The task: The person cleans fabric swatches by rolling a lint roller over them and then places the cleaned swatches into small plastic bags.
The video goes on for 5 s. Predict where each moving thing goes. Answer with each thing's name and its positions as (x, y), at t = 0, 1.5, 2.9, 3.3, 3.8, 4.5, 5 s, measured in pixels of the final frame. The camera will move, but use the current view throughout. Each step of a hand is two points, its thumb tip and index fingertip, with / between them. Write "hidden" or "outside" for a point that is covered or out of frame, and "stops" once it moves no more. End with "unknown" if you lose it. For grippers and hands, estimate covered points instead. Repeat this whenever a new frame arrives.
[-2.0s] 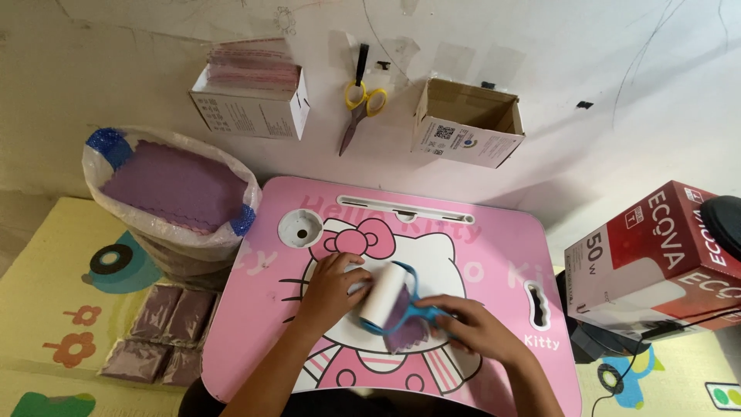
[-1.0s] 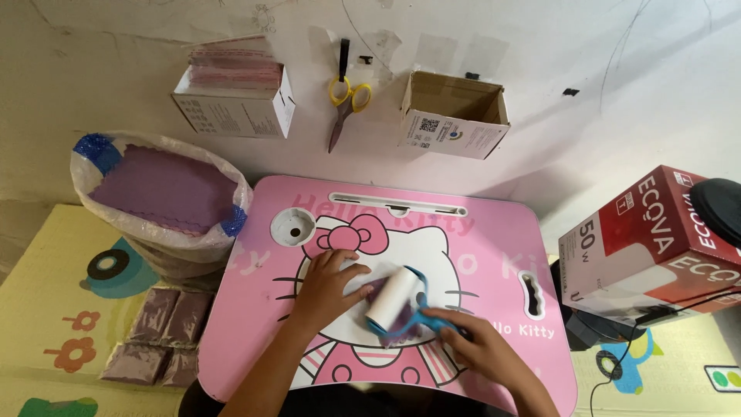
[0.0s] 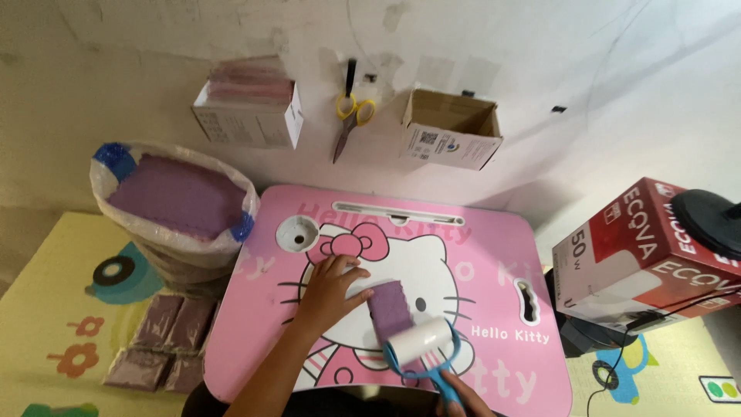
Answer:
small clear plastic bag: hidden hidden (261, 69) (245, 54) (344, 187) (385, 297) (378, 301)
left hand: (371, 292)/(367, 277) (364, 280)/(362, 270) (250, 81)/(252, 88) (218, 33)/(222, 34) (324, 172)/(334, 169) (376, 293)/(358, 259) (355, 284)/(355, 273)

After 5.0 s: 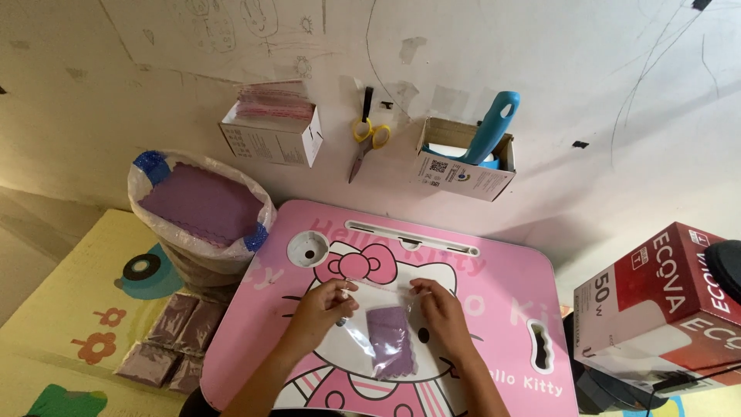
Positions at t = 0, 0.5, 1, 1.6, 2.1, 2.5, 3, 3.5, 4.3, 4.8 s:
folded purple fabric swatch: (390, 342) (390, 342) (444, 294) (426, 297) (424, 296) (415, 301) (413, 316) (412, 319) (412, 324) (401, 299)
small clear plastic bag: (377, 323) (363, 330) (369, 328) (394, 338) (395, 336) (388, 329) (376, 330) (371, 329) (372, 333) (376, 327)
left hand: (356, 303)/(358, 292) (343, 309)/(349, 297) (355, 304)/(357, 282) (389, 319)/(393, 300) (394, 316)/(399, 298) (394, 306)/(399, 290) (391, 302)/(396, 286) (390, 300)/(395, 285) (394, 305)/(401, 285) (386, 288)/(390, 268)
right hand: (430, 293)/(409, 287) (402, 318)/(403, 312) (462, 282)/(467, 276) (444, 285)/(450, 276) (442, 283)/(447, 275) (430, 285)/(434, 277) (414, 299)/(422, 283) (412, 302)/(419, 289) (405, 309)/(413, 293) (415, 297)/(415, 287)

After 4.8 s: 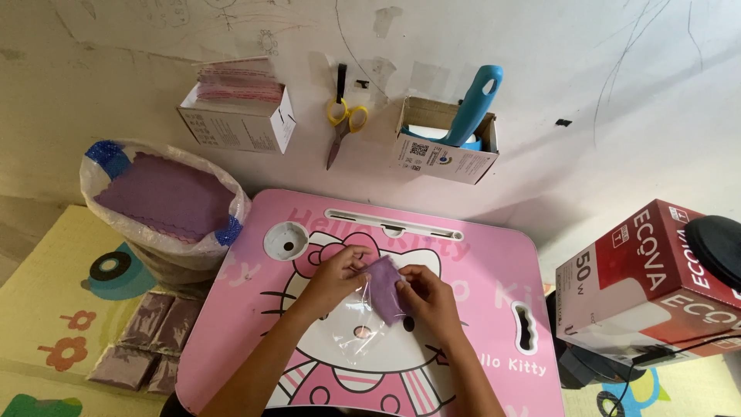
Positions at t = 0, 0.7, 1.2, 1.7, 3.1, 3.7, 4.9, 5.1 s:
folded purple fabric swatch: (386, 288) (385, 270) (386, 273) (385, 282) (381, 289) stops
small clear plastic bag: (361, 316) (378, 293) (380, 291) (381, 292) (380, 297) (383, 294) (384, 285) (384, 286)
left hand: (370, 276)/(373, 256) (363, 263)/(374, 244) (365, 265)/(377, 248) (370, 268)/(376, 261) (373, 270)/(372, 246) (376, 270)/(366, 233) stops
right hand: (400, 284)/(400, 274) (399, 280)/(407, 253) (401, 278)/(406, 261) (400, 279)/(398, 268) (401, 280)/(413, 253) (407, 277)/(422, 248) (407, 275)/(413, 252) (406, 275)/(413, 251)

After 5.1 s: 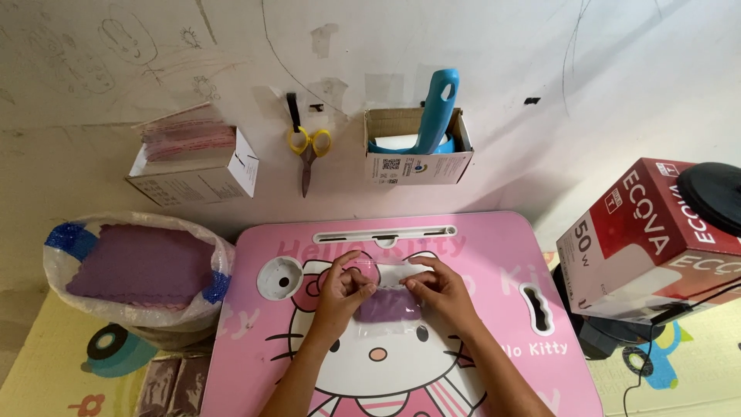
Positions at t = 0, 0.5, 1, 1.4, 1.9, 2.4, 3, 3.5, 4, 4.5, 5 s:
folded purple fabric swatch: (388, 305) (391, 301) (385, 307) (388, 297) (393, 296) (390, 294) (390, 295) (391, 291) (387, 277) (398, 258) (397, 278)
small clear plastic bag: (388, 301) (390, 295) (385, 300) (388, 292) (393, 290) (391, 290) (391, 290) (393, 291) (387, 277) (397, 257) (397, 276)
left hand: (374, 288)/(357, 250) (375, 282)/(365, 251) (375, 283)/(354, 254) (374, 283)/(362, 257) (368, 276)/(374, 271) (361, 273)/(373, 269) (359, 278)/(364, 273) (361, 286)/(363, 282) (364, 285)/(351, 253) (394, 301)/(392, 278) (376, 290)/(384, 277)
right hand: (407, 285)/(409, 259) (411, 282)/(418, 253) (408, 285)/(407, 264) (411, 279)/(408, 258) (416, 275)/(407, 267) (419, 275)/(408, 270) (421, 276)/(413, 269) (426, 275)/(415, 276) (412, 287)/(425, 250) (392, 303)/(397, 285) (418, 277)/(429, 245)

